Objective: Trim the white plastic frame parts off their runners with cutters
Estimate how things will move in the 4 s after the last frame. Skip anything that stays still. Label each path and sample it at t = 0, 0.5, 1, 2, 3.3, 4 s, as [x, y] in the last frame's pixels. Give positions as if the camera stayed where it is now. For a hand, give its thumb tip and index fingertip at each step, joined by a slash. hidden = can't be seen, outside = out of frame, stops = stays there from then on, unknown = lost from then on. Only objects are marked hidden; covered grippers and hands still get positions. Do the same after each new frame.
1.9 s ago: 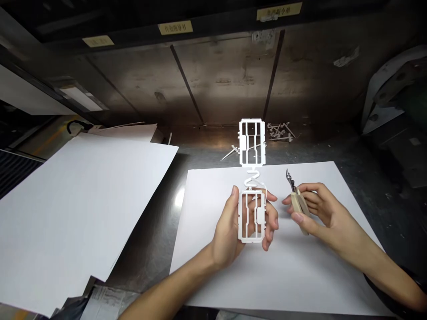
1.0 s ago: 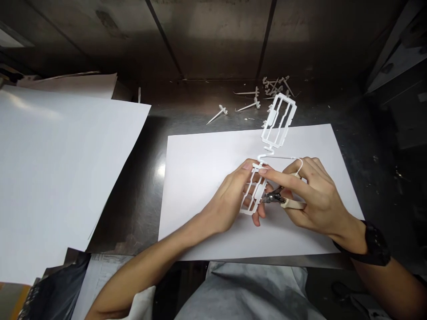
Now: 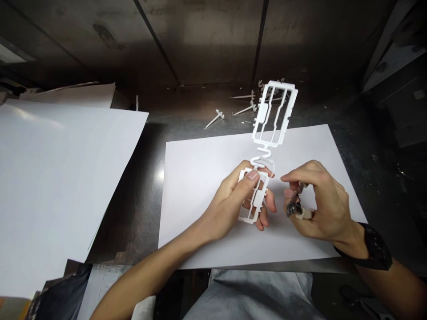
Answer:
side cutters with cream handles: [297, 208] [317, 182] [338, 170] [312, 184] [294, 193] [290, 195]
white plastic frames on runner: [264, 154] [278, 167] [279, 170] [252, 149] [282, 165] [281, 168]
left hand: [259, 171]/[273, 176] [268, 177]/[273, 198] [270, 179]/[277, 195] [269, 176]/[258, 174] [270, 195]/[267, 204] [271, 193]/[266, 204]
right hand: [288, 194]/[285, 183] [318, 174]/[300, 148] [328, 167]/[325, 127] [293, 182]/[297, 189] [281, 198]/[287, 207] [276, 196]/[282, 208]

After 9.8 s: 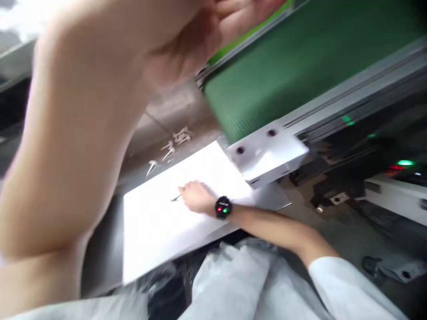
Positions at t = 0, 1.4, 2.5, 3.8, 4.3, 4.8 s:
side cutters with cream handles: [179, 195] [173, 175] [176, 196] [169, 188] stops
white plastic frames on runner: hidden [163, 187] [131, 191] [141, 185] [119, 194] [120, 192]
left hand: outside/[239, 11] [154, 210]/[170, 208] [115, 197]/[147, 195] [138, 200]/[148, 203] [113, 205]/[122, 218] [118, 196]/[141, 197]
right hand: [184, 205]/[184, 197] [163, 183]/[174, 190] [166, 202]/[178, 203] [160, 190]/[169, 194] [165, 193]/[174, 195] [164, 193]/[170, 195]

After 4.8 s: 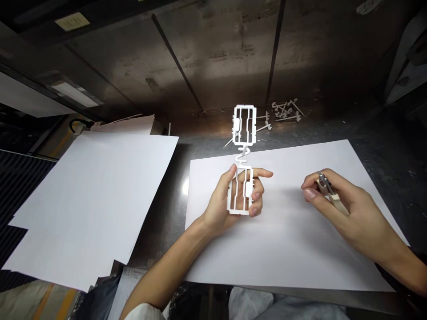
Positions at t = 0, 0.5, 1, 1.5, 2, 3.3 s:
side cutters with cream handles: [330, 193] [329, 193] [322, 192] [329, 190] [305, 203] [305, 212]
white plastic frames on runner: [242, 157] [243, 157] [259, 168] [251, 150] [280, 172] [293, 186]
left hand: [241, 164]/[272, 180] [228, 158]/[274, 183] [238, 169]/[283, 209] [252, 172]/[256, 189] [273, 194]/[268, 194] [280, 211]/[280, 215]
right hand: [305, 189]/[308, 194] [304, 191]/[305, 195] [302, 186]/[304, 196] [306, 184]/[310, 194] [288, 205]/[296, 212] [285, 211]/[295, 226]

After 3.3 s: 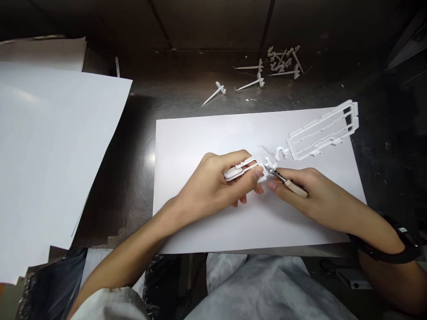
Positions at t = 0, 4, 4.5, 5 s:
side cutters with cream handles: [288, 182] hidden hidden [296, 154]
white plastic frames on runner: [284, 152] hidden hidden [268, 162]

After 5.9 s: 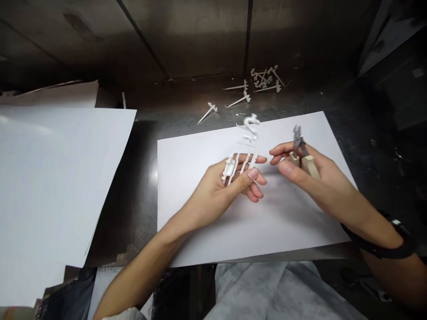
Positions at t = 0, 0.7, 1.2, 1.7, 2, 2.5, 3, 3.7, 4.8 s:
side cutters with cream handles: [303, 155] [309, 154] [297, 153] [296, 153] [296, 152] [286, 167] [311, 155] [304, 158] [286, 175]
white plastic frames on runner: [243, 160] [242, 161] [258, 177] [257, 174] [258, 174] [255, 178] [213, 159] [218, 164] [245, 167]
left hand: [261, 171]/[265, 172] [230, 141]/[269, 154] [248, 160]/[285, 182] [256, 164]/[277, 171] [240, 148]/[269, 159] [272, 176]/[268, 175] [200, 129]/[251, 146] [202, 131]/[249, 159] [256, 170]/[259, 174]
right hand: [275, 163]/[272, 159] [280, 160]/[273, 160] [271, 163]/[272, 168] [270, 162]/[272, 170] [272, 162]/[274, 170] [265, 171]/[264, 179] [282, 160]/[276, 163] [276, 163]/[272, 164] [275, 180]/[269, 180]

